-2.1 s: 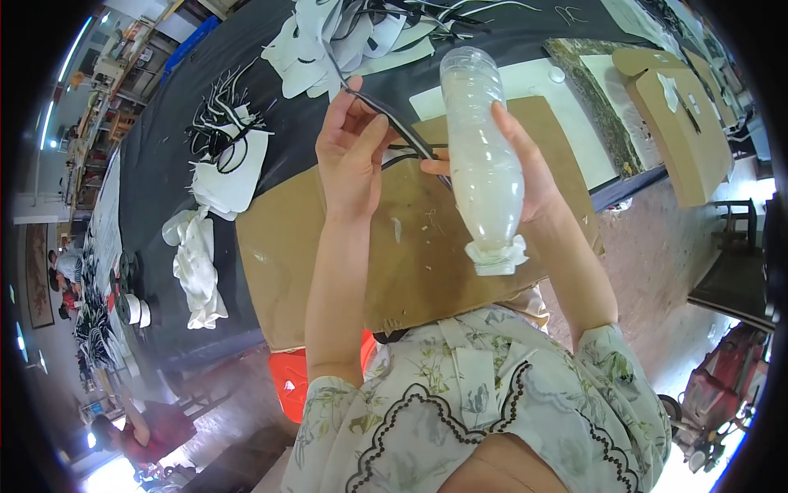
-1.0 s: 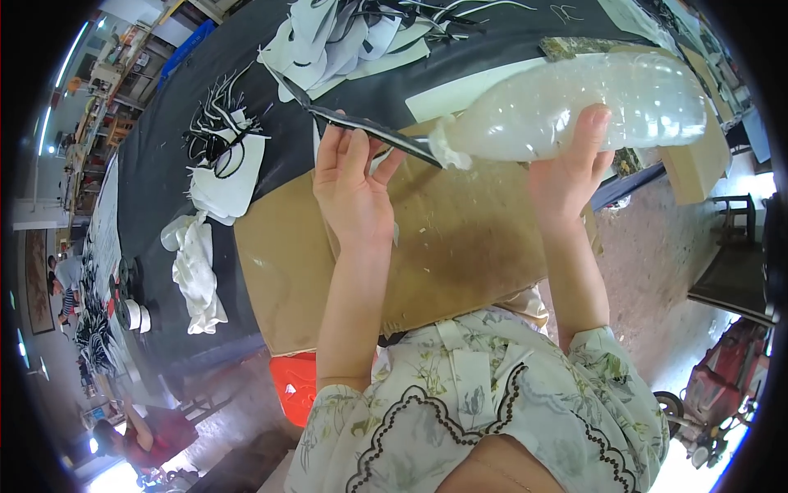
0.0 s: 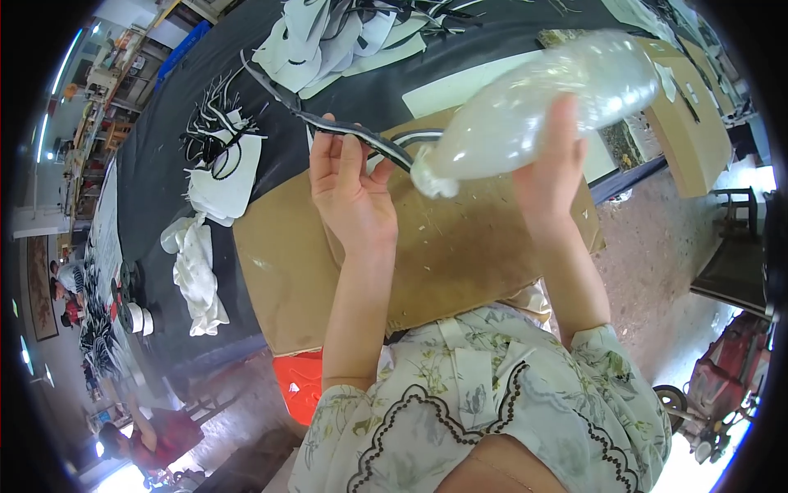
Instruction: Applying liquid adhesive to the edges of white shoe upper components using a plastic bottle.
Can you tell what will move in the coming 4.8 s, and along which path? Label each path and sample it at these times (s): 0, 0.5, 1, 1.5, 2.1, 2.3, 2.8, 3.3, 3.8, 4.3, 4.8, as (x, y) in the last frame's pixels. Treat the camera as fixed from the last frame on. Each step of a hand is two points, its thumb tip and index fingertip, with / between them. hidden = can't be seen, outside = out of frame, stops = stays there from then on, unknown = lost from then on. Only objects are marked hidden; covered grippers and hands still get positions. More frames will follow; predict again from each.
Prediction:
clear plastic glue bottle: (539, 108) (483, 176) (481, 171) (516, 166) (502, 136) (502, 128) (560, 127) (512, 110) (389, 149) (435, 117) (510, 79)
white shoe upper with black straps: (326, 124) (335, 119) (325, 143) (332, 146) (331, 145) (333, 144) (323, 168) (311, 255) (310, 253) (309, 243) (306, 242)
left hand: (348, 138)/(329, 118) (353, 135)/(334, 115) (359, 138)/(346, 130) (392, 182)/(384, 203) (371, 175)/(381, 181) (377, 174)/(387, 181) (371, 194)/(365, 187) (360, 235)/(356, 212) (359, 240)/(350, 209) (361, 244)/(351, 207) (353, 246)/(348, 211)
right hand: (555, 100)/(546, 89) (516, 119)/(451, 134) (509, 125)/(454, 139) (542, 131)/(495, 137) (510, 125)/(504, 108) (512, 129)/(509, 110) (584, 113)/(569, 104) (501, 109)/(506, 95) (367, 209)/(376, 168) (409, 170)/(428, 129) (469, 119)/(491, 88)

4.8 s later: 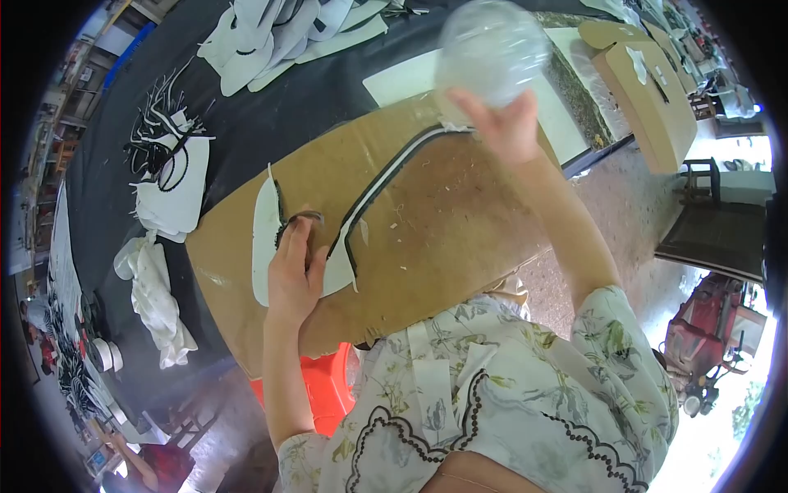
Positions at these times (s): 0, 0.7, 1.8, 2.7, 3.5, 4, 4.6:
clear plastic glue bottle: (489, 59) (528, 55) (401, 242) (378, 123) (533, 140) (535, 137) (534, 129)
white shoe upper with black straps: (266, 253) (266, 253) (263, 256) (270, 256) (274, 260) (217, 154) (245, 36)
white shoe upper with black straps: (175, 200) (175, 200) (175, 200) (175, 200) (175, 200) (168, 202) (159, 204)
left hand: (319, 250)/(309, 212) (320, 251)/(310, 211) (308, 240)/(307, 207) (265, 252)/(227, 232) (276, 260)/(253, 229) (219, 143)/(197, 82) (215, 168)/(183, 147)
right hand: (443, 102)/(467, 69) (493, 78)/(525, 53) (357, 289)/(337, 248) (386, 150)/(401, 112) (566, 128)/(526, 118) (568, 125)/(533, 117) (570, 119)/(535, 106)

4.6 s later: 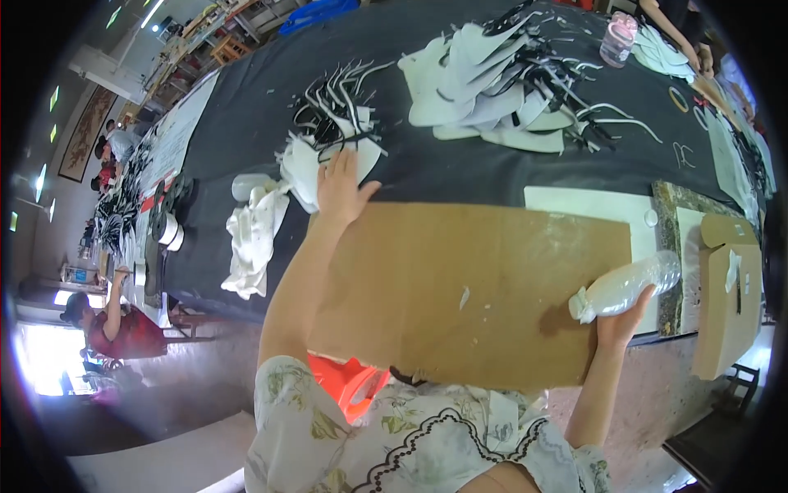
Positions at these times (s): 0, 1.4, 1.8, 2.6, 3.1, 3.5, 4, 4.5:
clear plastic glue bottle: (625, 286) (656, 223) (655, 223) (670, 258) (617, 267) (546, 256) (604, 217) (600, 273)
white shoe upper with black straps: (323, 166) (480, 293) (483, 303) (482, 290) (473, 259) (480, 223) (476, 207) (482, 212)
left hand: (380, 171)/(366, 138) (483, 224)/(493, 220) (484, 226)/(499, 217) (478, 214)/(492, 208) (486, 187)/(498, 179) (467, 205)/(467, 195) (501, 263)/(504, 245) (496, 257)/(500, 225)
right hand: (654, 291)/(636, 268) (665, 234)/(663, 205) (675, 223)/(670, 191) (666, 255)/(669, 230) (661, 243)/(611, 217) (578, 217)/(525, 216) (632, 213)/(616, 192) (602, 273)/(605, 253)

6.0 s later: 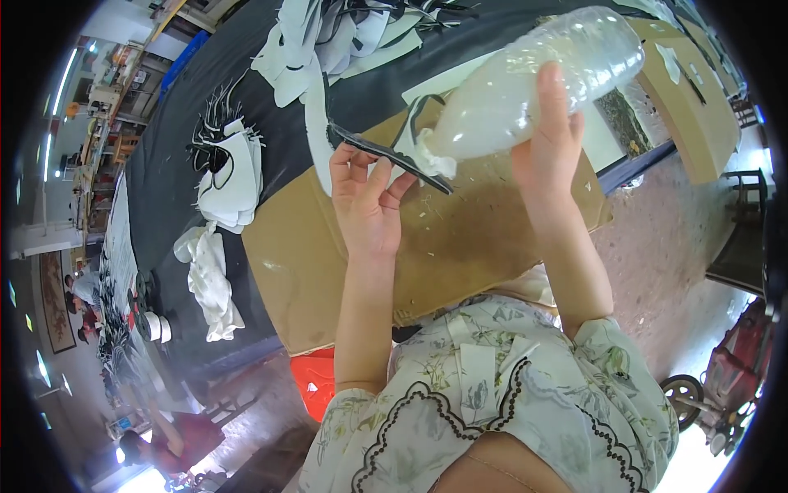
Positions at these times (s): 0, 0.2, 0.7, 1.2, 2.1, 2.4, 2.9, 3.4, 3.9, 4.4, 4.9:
clear plastic glue bottle: (532, 86) (558, 106) (561, 129) (541, 118) (513, 142) (516, 127) (463, 119) (441, 114) (536, 84) (553, 78) (466, 115)
white shoe upper with black straps: (323, 145) (311, 141) (303, 150) (304, 143) (317, 151) (339, 182) (336, 218) stops
left hand: (384, 163)/(358, 141) (369, 162)/(341, 144) (365, 161)/(333, 145) (363, 165)/(330, 150) (379, 174)/(357, 141) (370, 222)/(363, 177) (376, 251)/(362, 201) (377, 255)/(361, 209) (378, 253)/(361, 201) (377, 256)/(358, 205) (367, 248)/(348, 197)
right hand: (551, 75)/(542, 63) (537, 106)/(544, 87) (551, 131)/(550, 114) (526, 137)/(533, 115) (523, 111)/(499, 118) (520, 95)/(496, 109) (422, 161)/(434, 131) (421, 162)/(438, 127) (514, 97)/(532, 70) (517, 106)/(546, 79) (419, 166)/(444, 129)

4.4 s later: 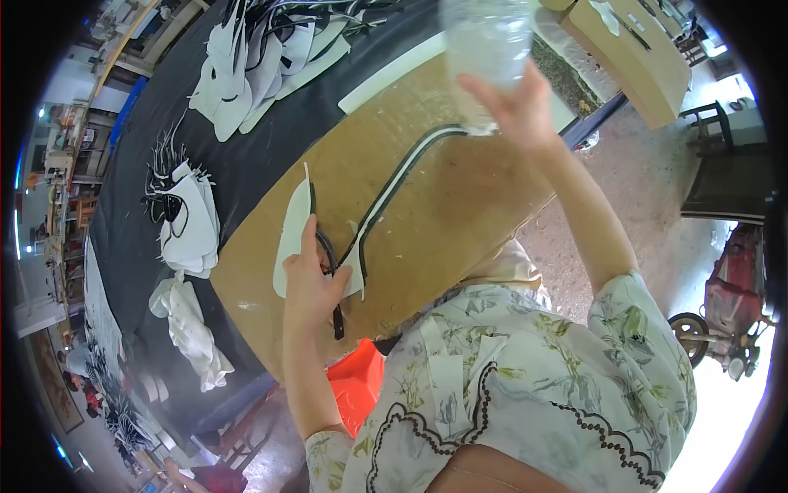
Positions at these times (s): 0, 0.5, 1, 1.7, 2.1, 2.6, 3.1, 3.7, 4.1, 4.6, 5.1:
clear plastic glue bottle: (488, 52) (403, 109) (385, 235) (339, 224) (516, 123) (505, 115) (511, 111) (512, 105) (524, 126) (512, 121) (525, 114)
white shoe upper with black straps: (292, 244) (291, 243) (302, 241) (294, 244) (314, 258) (172, 26) (197, 52) (229, 83) stops
crumpled white cloth: (190, 330) (190, 330) (190, 330) (190, 330) (190, 330) (190, 330) (190, 330) (179, 333) (412, 212) (294, 56) (106, 288)
left hand: (345, 271)/(316, 223) (333, 265)/(303, 218) (334, 264)/(306, 221) (336, 265)/(306, 223) (301, 270)/(275, 253) (162, 21)/(146, 30) (207, 231)/(179, 225) (192, 332)/(170, 344) (391, 244)/(381, 213) (342, 85)/(321, 63) (144, 283)/(110, 308)
right hand: (456, 89)/(481, 55) (365, 172)/(383, 128) (359, 272)/(337, 251) (338, 250)/(328, 212) (546, 100)/(503, 95) (539, 92)/(500, 92) (536, 89)/(497, 83) (542, 89)/(500, 82) (551, 99)/(502, 97) (545, 93)/(496, 93) (550, 94)/(506, 92)

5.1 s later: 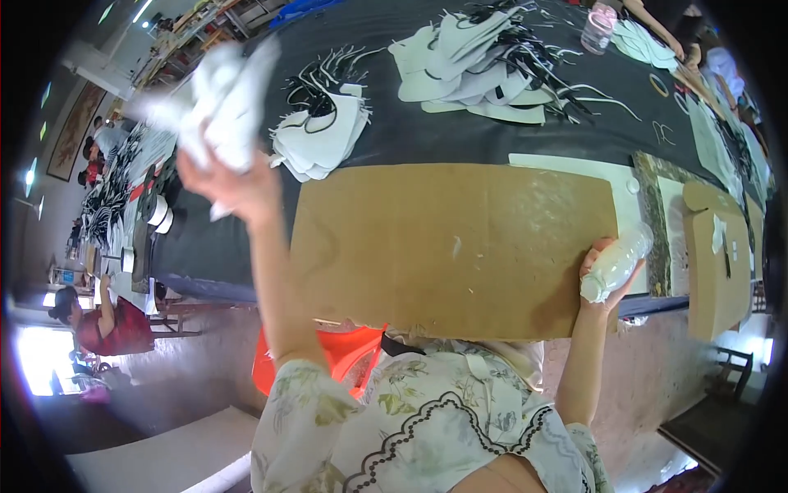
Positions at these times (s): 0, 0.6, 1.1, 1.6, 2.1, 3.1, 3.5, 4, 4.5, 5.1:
clear plastic glue bottle: (617, 261) (619, 264) (655, 266) (645, 255) (605, 217) (643, 200) (673, 201) (665, 231) (650, 198) (555, 209)
white shoe upper with black straps: (323, 139) (308, 132) (314, 52) (429, 247) (431, 249) (478, 256) (487, 270) (476, 248) (474, 243) (482, 192)
crumpled white cloth: (224, 113) (234, 205) stops
left hand: (257, 142)/(213, 131) (345, 136)/(329, 112) (311, 120)/(315, 92) (451, 213)/(438, 189) (459, 223)/(450, 197) (478, 179)/(491, 181) (495, 188)/(506, 196) (478, 167)/(492, 172) (481, 156)/(492, 156) (487, 155)/(486, 133)
right hand: (642, 259)/(616, 237) (652, 271)/(628, 238) (679, 282)/(670, 242) (677, 268)/(654, 227) (645, 217)/(608, 191) (658, 206)/(656, 180) (699, 209)/(689, 178) (650, 227)/(656, 209) (626, 199)/(629, 183) (586, 176)/(540, 173)

